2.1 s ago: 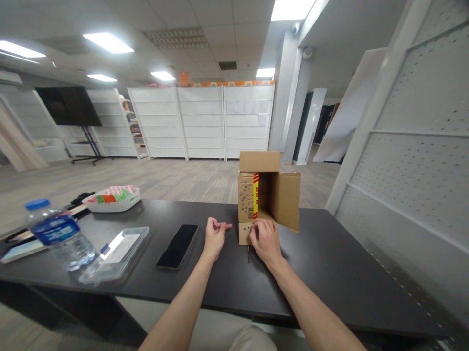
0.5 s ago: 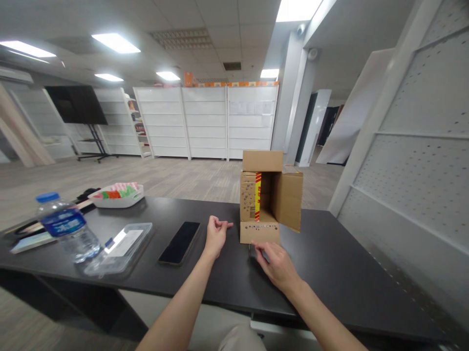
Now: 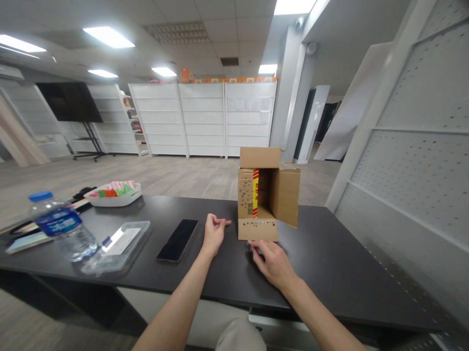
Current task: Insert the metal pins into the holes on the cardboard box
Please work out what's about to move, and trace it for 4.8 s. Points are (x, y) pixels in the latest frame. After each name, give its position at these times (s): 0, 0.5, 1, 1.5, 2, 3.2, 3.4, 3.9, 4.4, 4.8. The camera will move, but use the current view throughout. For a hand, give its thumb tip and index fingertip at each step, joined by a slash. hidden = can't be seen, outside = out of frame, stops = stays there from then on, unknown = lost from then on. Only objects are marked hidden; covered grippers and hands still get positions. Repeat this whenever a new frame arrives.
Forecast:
right hand: (255, 250)/(250, 249) (254, 253)/(247, 252) (253, 254)/(248, 256) (252, 256)/(247, 257) (251, 256)/(246, 258) (255, 241)/(250, 241) (255, 233)/(250, 226) (252, 228)/(249, 218) (251, 230)/(248, 225) (251, 230)/(249, 225)

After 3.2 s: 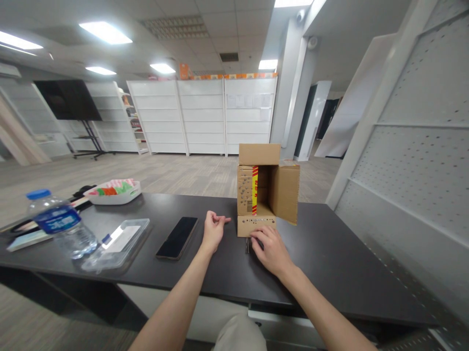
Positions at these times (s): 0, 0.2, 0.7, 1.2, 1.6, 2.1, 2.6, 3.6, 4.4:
right hand: (254, 238)/(250, 238) (254, 230)/(249, 223) (251, 225)/(248, 215) (250, 227)/(247, 222) (250, 227)/(248, 222) (252, 226)/(248, 221) (252, 225)/(249, 222) stops

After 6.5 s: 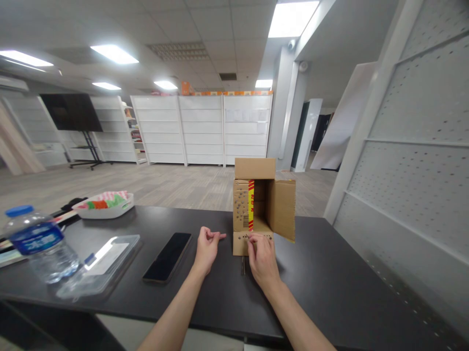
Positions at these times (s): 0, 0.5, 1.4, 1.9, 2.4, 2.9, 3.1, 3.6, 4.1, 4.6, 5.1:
thin metal pin: (248, 239) (249, 239) (250, 239) (250, 239) (251, 237) (253, 238) (255, 240) (256, 247) (253, 257) (247, 270) (246, 270)
right hand: (252, 243)/(249, 243) (252, 243)/(249, 242) (252, 244)/(250, 243) (253, 243)/(250, 243) (254, 244)/(252, 243) (256, 243)/(254, 243) (257, 244)/(255, 243) (258, 253)/(257, 252) (256, 261)/(254, 264) (252, 274)/(249, 276) (251, 280)/(247, 281)

